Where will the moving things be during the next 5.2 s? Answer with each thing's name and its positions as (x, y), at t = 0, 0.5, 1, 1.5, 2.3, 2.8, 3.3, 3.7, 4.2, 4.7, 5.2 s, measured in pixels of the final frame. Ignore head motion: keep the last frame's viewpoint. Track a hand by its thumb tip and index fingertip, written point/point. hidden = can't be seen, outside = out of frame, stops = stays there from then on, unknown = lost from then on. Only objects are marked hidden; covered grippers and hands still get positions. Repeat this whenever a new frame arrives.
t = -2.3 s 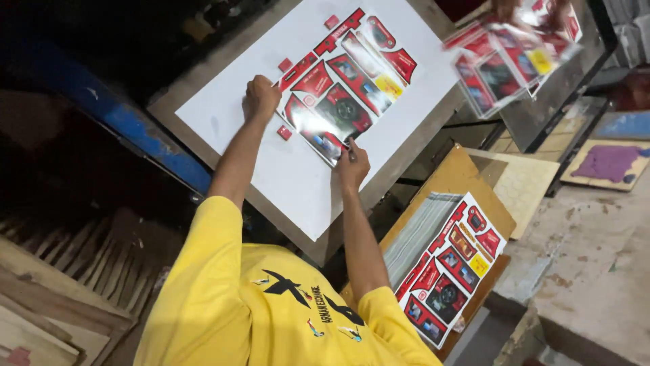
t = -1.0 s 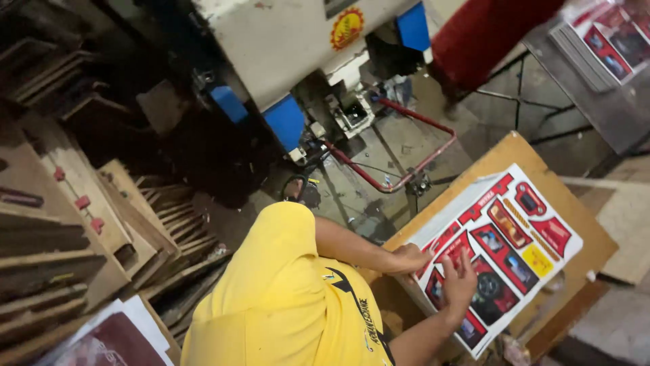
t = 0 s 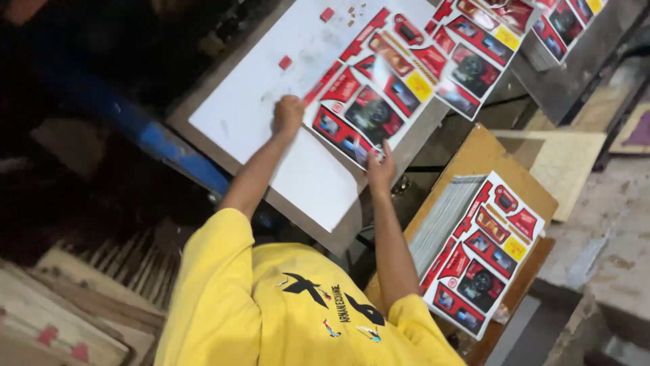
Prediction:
red car sticker sheet: (374, 89) (332, 72) hidden hidden (552, 37) (552, 37) (552, 37) (552, 37) (552, 37) (552, 37) hidden
red car sticker sheet: (483, 254) (483, 254) (483, 254) (489, 268) (413, 106) (331, 70) hidden hidden hidden (564, 19) (564, 19)
red car sticker sheet: hidden hidden hidden hidden (477, 258) (477, 258) (477, 258) (477, 258) (485, 248) (439, 120) (345, 67)
left hand: (304, 101)/(299, 103) (260, 97)/(253, 94) (410, 276)/(410, 270) (451, 299)/(447, 307) (332, 126)/(328, 139) (255, 76)/(244, 78) (357, 187)/(359, 202) (437, 302)/(424, 304) (466, 289)/(459, 292) (367, 156)/(366, 167) (276, 82)/(268, 85)
right hand: (369, 151)/(384, 139) (390, 187)/(392, 175) (444, 285)/(467, 270) (483, 313)/(504, 303) (408, 182)/(428, 162) (352, 130)/(360, 108) (450, 265)/(474, 259) (457, 287)/(469, 273) (495, 324)/(515, 327) (437, 216)/(446, 196) (354, 135)/(361, 123)

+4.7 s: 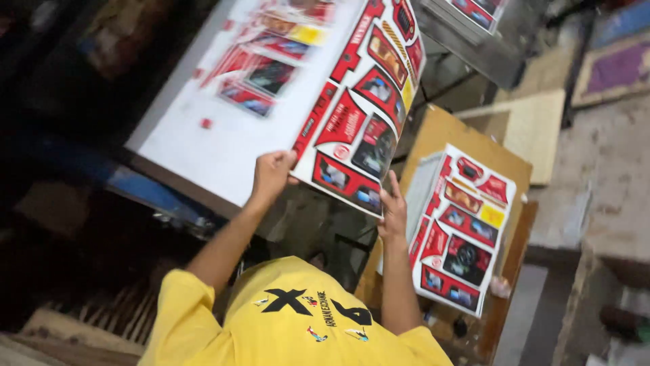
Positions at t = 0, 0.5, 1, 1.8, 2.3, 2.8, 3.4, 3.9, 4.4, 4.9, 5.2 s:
red car sticker sheet: (364, 102) (288, 85) outside stops
red car sticker sheet: (463, 230) (463, 230) (463, 230) (457, 215) (427, 154) (308, 70) outside stops
red car sticker sheet: hidden hidden hidden hidden (467, 218) (467, 218) (467, 218) (467, 218) (467, 213) (383, 111) (291, 76)
left hand: (294, 153)/(298, 163) (206, 106)/(200, 112) (266, 175)/(274, 180) (424, 247)/(425, 258) (388, 192)/(396, 180) (232, 89)/(230, 96) (212, 122)/(224, 122) (428, 275)/(435, 275) (449, 256)/(453, 255) (325, 155)/(325, 163) (223, 101)/(221, 107)
right hand: (383, 193)/(389, 171) (287, 136)/(292, 124) (436, 229)/(445, 223) (451, 257)/(471, 240) (429, 227)/(426, 215) (307, 121)/(332, 104) (399, 203)/(408, 185) (433, 259)/(447, 239) (489, 275)/(524, 277) (402, 187)/(406, 165) (300, 134)/(312, 112)

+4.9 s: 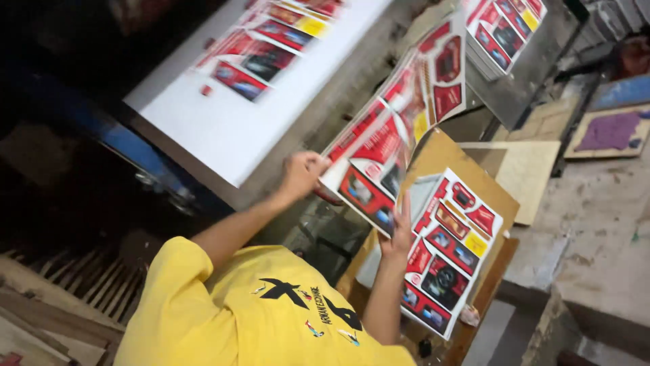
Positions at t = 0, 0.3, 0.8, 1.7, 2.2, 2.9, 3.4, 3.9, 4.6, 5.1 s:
red car sticker sheet: (391, 132) (315, 83) (407, 2) stops
red car sticker sheet: (449, 254) (449, 254) (449, 254) (464, 248) (441, 189) (292, 56) (281, 9) stops
red car sticker sheet: hidden hidden hidden hidden (444, 243) (444, 243) (444, 243) (444, 243) (430, 232) (329, 88)
left hand: (328, 162)/(326, 169) (237, 88)/(234, 93) (201, 59)/(189, 48) (416, 272)/(415, 280) (410, 232)/(417, 220) (220, 56)/(221, 60) (260, 97)/(252, 74) (409, 279)/(415, 268) (416, 262)/(425, 249) (246, 100)/(241, 108)
right hand: (395, 209)/(403, 189) (306, 136)/(322, 118) (355, 178)/(372, 164) (438, 274)/(454, 257) (430, 259)/(425, 248) (299, 115)/(310, 104) (398, 200)/(397, 190) (422, 269)/(441, 255) (440, 306)/(445, 307) (318, 152)/(324, 140)

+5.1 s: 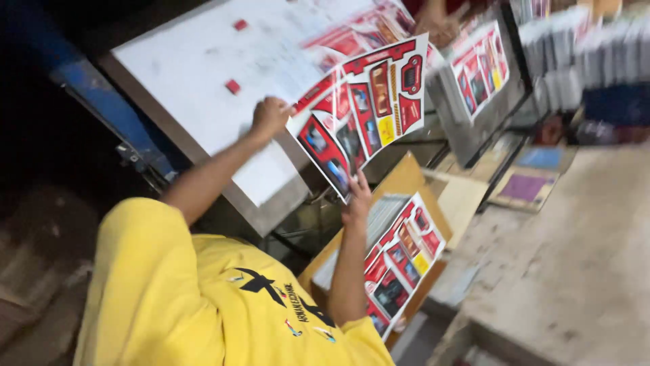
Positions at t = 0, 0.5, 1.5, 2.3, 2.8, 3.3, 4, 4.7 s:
red car sticker sheet: (364, 110) (294, 90) hidden (486, 84) (486, 84) (486, 84) hidden hidden
red car sticker sheet: (401, 264) (401, 264) (401, 264) (411, 177) (331, 87) (262, 22) stops
red car sticker sheet: hidden hidden hidden (409, 283) (409, 283) (409, 283) (409, 283) (443, 257)
left hand: (295, 109)/(286, 115) (218, 74)/(208, 70) (379, 355)/(379, 340) (375, 228)/(372, 234) (260, 51)/(252, 54) (265, 99)/(266, 100) (385, 334)/(381, 340) (429, 297)/(427, 295)
right hand: (351, 179)/(358, 168) (297, 147)/(316, 133) (392, 323)/(407, 312) (418, 285)/(425, 267) (304, 136)/(325, 128) (364, 230)/(377, 223) (404, 319)/(417, 307) (429, 324)/(430, 310)

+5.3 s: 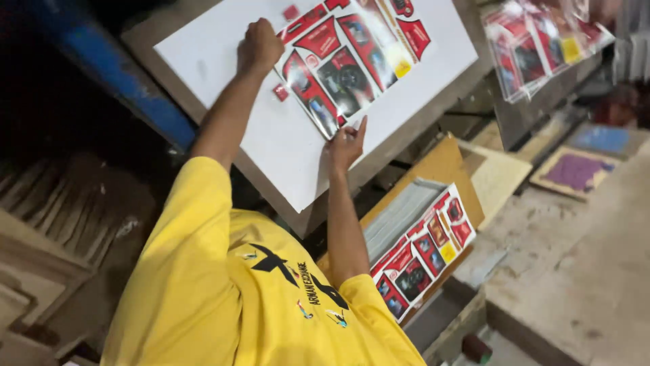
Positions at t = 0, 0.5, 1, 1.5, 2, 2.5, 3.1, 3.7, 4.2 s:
red car sticker sheet: (350, 56) (368, 35) (368, 35) (368, 35) (368, 35) (368, 35) hidden hidden hidden
red car sticker sheet: (421, 254) (421, 254) (421, 254) (430, 256) (419, 153) (356, 62) hidden hidden hidden
red car sticker sheet: hidden hidden hidden hidden (426, 265) (426, 265) (426, 265) (429, 276) (457, 276)
left hand: (273, 40)/(270, 44) (360, 157)/(360, 114) (387, 310)/(393, 300) (418, 308)/(414, 309) (388, 186)/(385, 192) (286, 44)/(275, 40) (373, 215)/(371, 217) (400, 304)/(394, 310) (438, 303)/(433, 304)
right hand: (342, 129)/(367, 117) (404, 249)/(419, 235) (412, 295)/(432, 286) (440, 337)/(457, 341) (432, 252)/(444, 236) (349, 130)/(380, 120) (418, 300)/(433, 298) (418, 311)/(425, 304) (421, 322)/(426, 314)

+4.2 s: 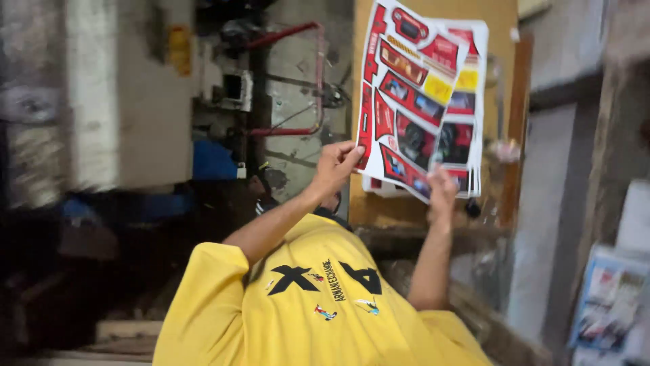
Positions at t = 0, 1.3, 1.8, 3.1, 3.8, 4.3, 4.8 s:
red car sticker sheet: (411, 100) outside outside outside hidden hidden hidden
red car sticker sheet: (459, 117) (459, 117) (459, 117) (160, 71) hidden hidden hidden
red car sticker sheet: hidden hidden hidden (431, 127) (431, 127) (401, 134) (388, 121)
left hand: (358, 148)/(364, 153) (149, 154)/(160, 150) (370, 193)/(366, 178) (102, 122)/(103, 126) (186, 155)/(189, 148) (367, 194)/(367, 187) (373, 176)/(375, 157)
right hand: (429, 175)/(435, 162) (329, 160)/(344, 133) (369, 169)/(372, 142) (200, 110)/(201, 86) (360, 162)/(379, 140) (375, 180)/(386, 157) (429, 197)/(436, 189)

